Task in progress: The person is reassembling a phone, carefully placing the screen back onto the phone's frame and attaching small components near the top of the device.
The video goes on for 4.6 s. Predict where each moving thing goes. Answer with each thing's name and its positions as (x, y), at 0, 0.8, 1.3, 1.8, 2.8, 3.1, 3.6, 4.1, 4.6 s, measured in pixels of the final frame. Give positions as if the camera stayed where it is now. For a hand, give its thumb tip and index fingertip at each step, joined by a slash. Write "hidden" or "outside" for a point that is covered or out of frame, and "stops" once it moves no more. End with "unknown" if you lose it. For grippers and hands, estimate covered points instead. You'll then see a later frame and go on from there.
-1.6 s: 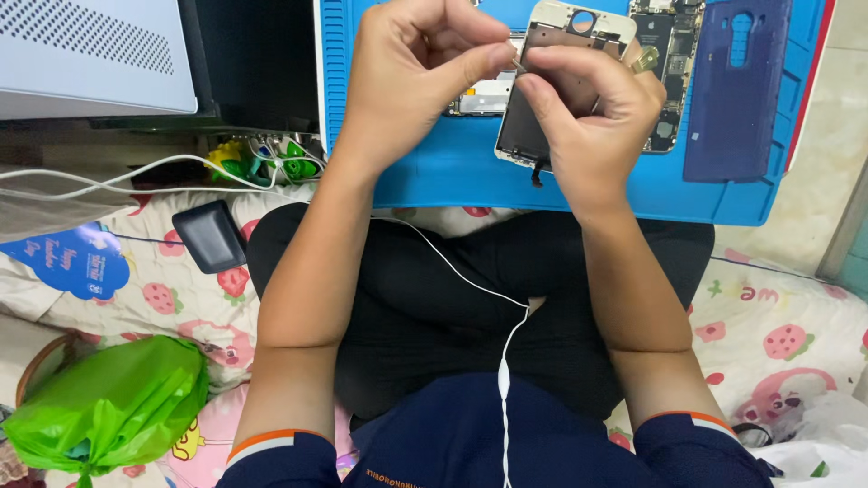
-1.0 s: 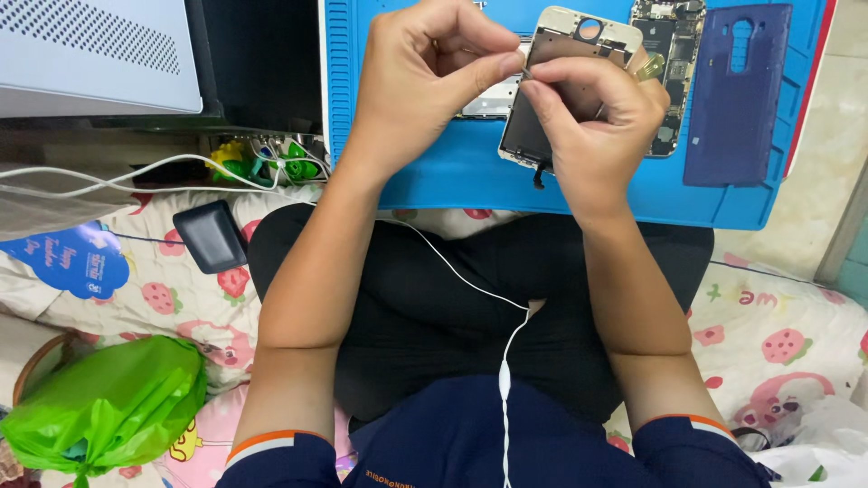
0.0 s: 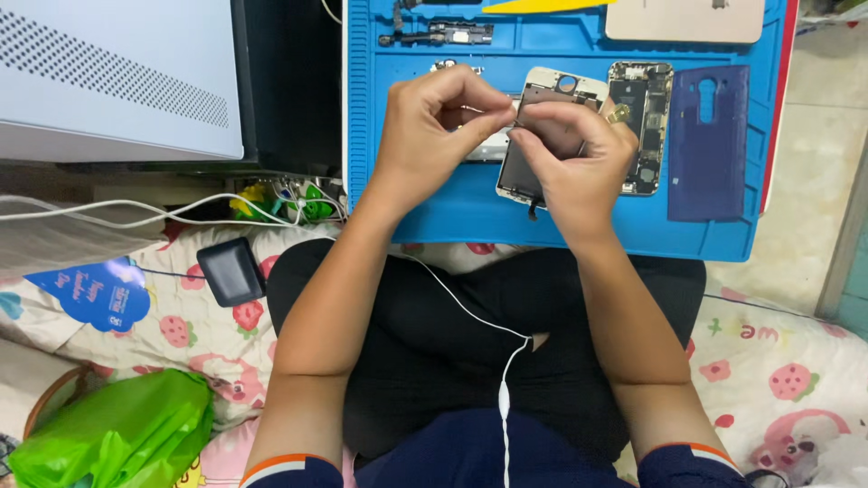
white phone screen assembly: (551, 138) (549, 151) (548, 152) (543, 154) (535, 160) stops
left hand: (513, 120)/(504, 118) (525, 127)/(519, 125) (526, 130)/(520, 129) (535, 134)/(530, 134) (545, 138)/(542, 134) (543, 135)/(546, 127) (541, 134)/(547, 125) (541, 133)/(547, 122) (540, 131)/(550, 119)
right hand: (513, 131)/(531, 120) (546, 131)/(563, 56) (545, 134)/(566, 53) (539, 134)/(556, 60) (531, 131)/(529, 77) stops

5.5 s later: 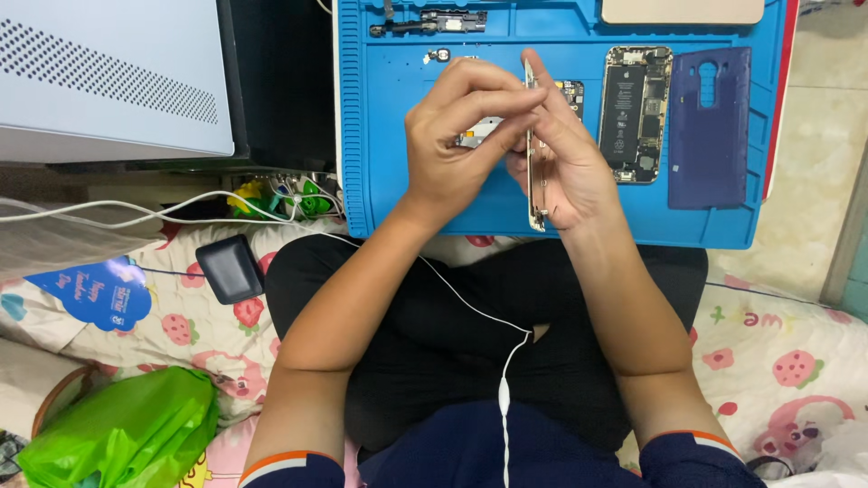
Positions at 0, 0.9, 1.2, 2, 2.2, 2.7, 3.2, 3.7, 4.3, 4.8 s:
white phone screen assembly: (536, 145) (533, 147) (533, 147) (534, 148) (532, 148) (535, 131) (593, 84) (573, 81) (503, 123) (570, 73)
left hand: (532, 114)/(539, 100) (532, 116)/(537, 104) (530, 111)/(528, 97) (530, 110)/(533, 103) (532, 115)/(536, 106) (504, 97)/(502, 82) (499, 110)/(507, 76) (488, 100)/(488, 111) (422, 54)/(405, 63) (433, 118)/(420, 111)
right hand: (531, 115)/(530, 63) (531, 116)/(531, 65) (530, 116)/(528, 65) (531, 113)/(530, 65) (530, 115)/(530, 65) (534, 111)/(559, 41) (612, 72)/(667, 46) (569, 86)/(640, 38) (542, 135)/(531, 72) (574, 91)/(576, 35)

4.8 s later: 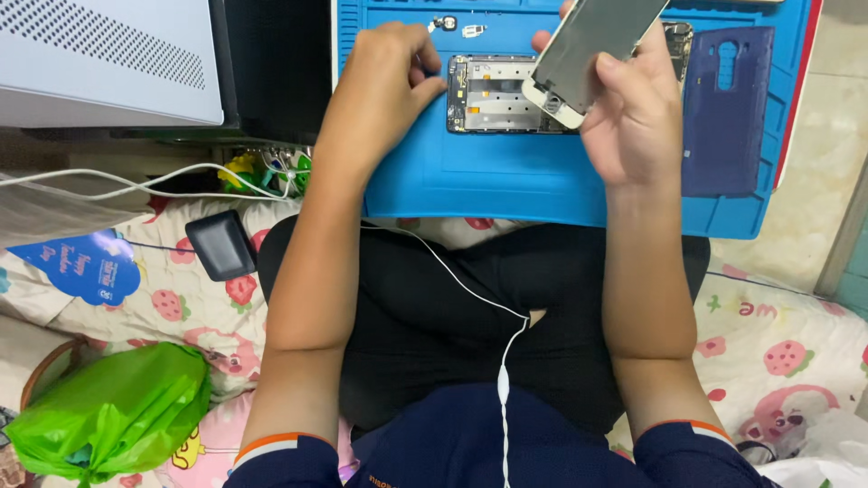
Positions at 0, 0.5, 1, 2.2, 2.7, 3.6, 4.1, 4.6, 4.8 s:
white phone screen assembly: (594, 46) (573, 36) (563, 30) (561, 39) (535, 87) (540, 76) (570, 29) (578, 14) (580, 9)
phone home button: (446, 23) (446, 19) (445, 15) hidden (494, 105) (510, 115) hidden hidden hidden
left hand: (444, 92)/(431, 83) (452, 23)/(444, 19) (451, 32)/(442, 20) (459, 70)/(475, 69) (488, 97)/(484, 81) (511, 106)/(498, 81) (511, 93)/(486, 56) (511, 92)/(496, 66) (514, 94)/(500, 69)
right hand: (597, 66)/(603, 4) (564, 68)/(583, 12) (552, 75)/(572, 8) (563, 69)/(578, 5) (550, 75)/(573, 29) (536, 77)/(570, 19) (537, 76)/outside (524, 88)/(574, 21) (525, 86)/(583, 32)

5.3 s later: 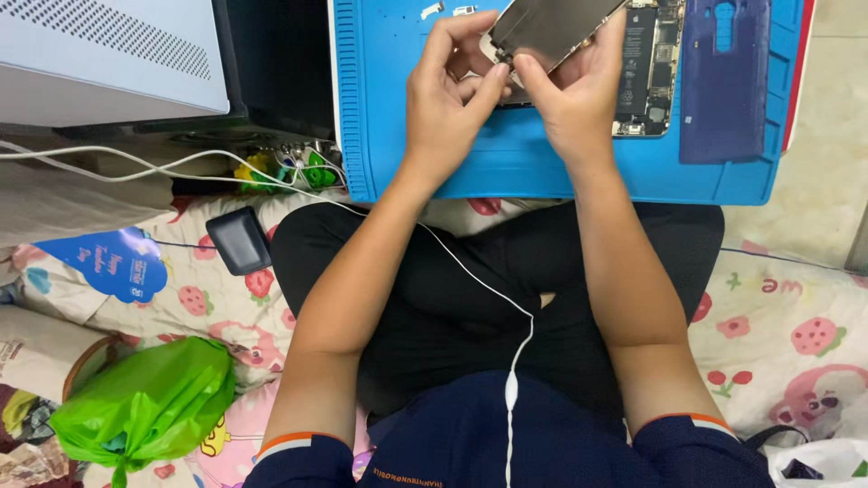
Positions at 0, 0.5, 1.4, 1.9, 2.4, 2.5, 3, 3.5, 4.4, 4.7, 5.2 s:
white phone screen assembly: (553, 22) (579, 5) outside outside outside outside outside outside outside stops
left hand: (505, 73)/(493, 25) (498, 70)/(494, 44) (497, 65)/(500, 46) (499, 68)/(497, 53) (499, 67)/(499, 51) (497, 67)/(499, 52) (494, 71)/(497, 56) (497, 68)/(497, 49) stops
right hand: (519, 56)/outside (516, 70)/(574, 8) (515, 69)/(570, 7) (512, 73)/(575, 3) (513, 72)/(572, 5) (513, 72)/(575, 1) (511, 75)/(572, 3) (513, 72)/(569, 6) stops

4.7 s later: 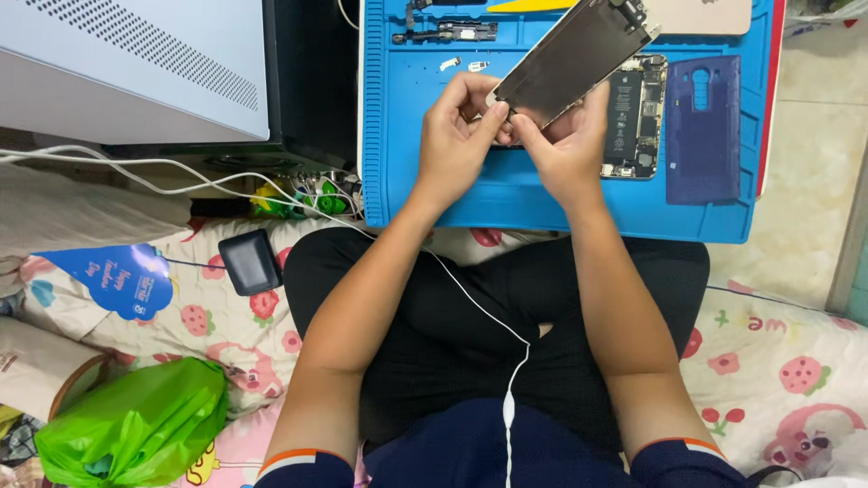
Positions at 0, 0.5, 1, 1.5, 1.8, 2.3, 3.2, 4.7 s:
left hand: (506, 111)/(506, 98) (505, 112)/(505, 99) (510, 116)/(509, 105) (509, 118)/(514, 106) (506, 118)/(514, 109) (506, 115)/(513, 103) (507, 119)/(513, 101) (441, 87)/(434, 83)
right hand: (518, 119)/(564, 69) (517, 120)/(565, 69) (514, 121)/(564, 68) (514, 116)/(573, 60) (516, 118)/(569, 70) (515, 119)/(574, 60) (525, 117)/(574, 66) (524, 128)/(574, 55)

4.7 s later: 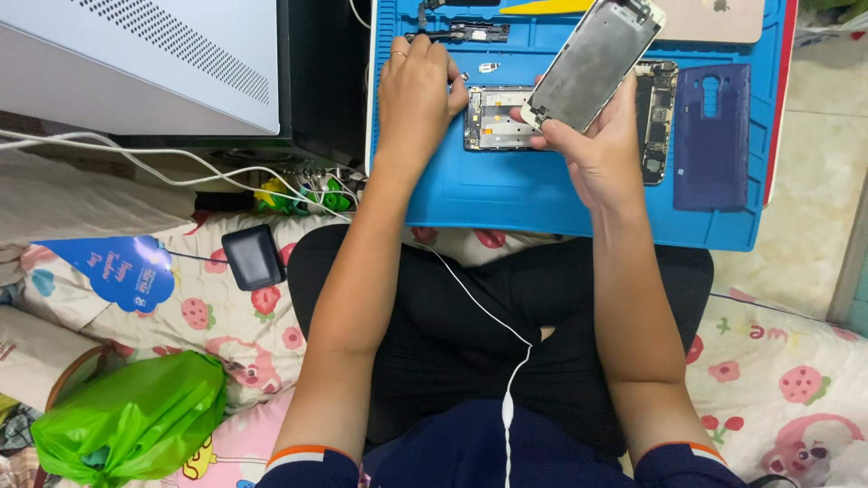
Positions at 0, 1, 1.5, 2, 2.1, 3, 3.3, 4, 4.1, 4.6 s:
white phone screen assembly: (593, 65) (583, 77) (580, 82) (601, 61) (600, 62) (570, 94) (567, 93) (566, 92) (569, 91) (603, 66)
small metal bracket: (462, 76) (483, 87) (496, 95) (506, 99) (508, 100) (525, 108) (529, 108) hidden hidden hidden
left hand: (454, 86)/(448, 82) (457, 84)/(452, 84) (491, 96)/(488, 99) (495, 102)/(510, 78) (492, 99)/(502, 87) (520, 114)/(522, 109) (524, 118)/(525, 111) (523, 113)/(523, 112) (525, 113)/(524, 112) (528, 112)/(531, 101)
right hand: (539, 129)/(591, 57) (557, 123)/(589, 57) (555, 120)/(602, 54) (561, 105)/(607, 52) (560, 106)/(606, 52) (547, 118)/(605, 64) (547, 119)/(618, 66) (542, 124)/(609, 68) (535, 128)/(609, 68) (536, 121)/(596, 64)

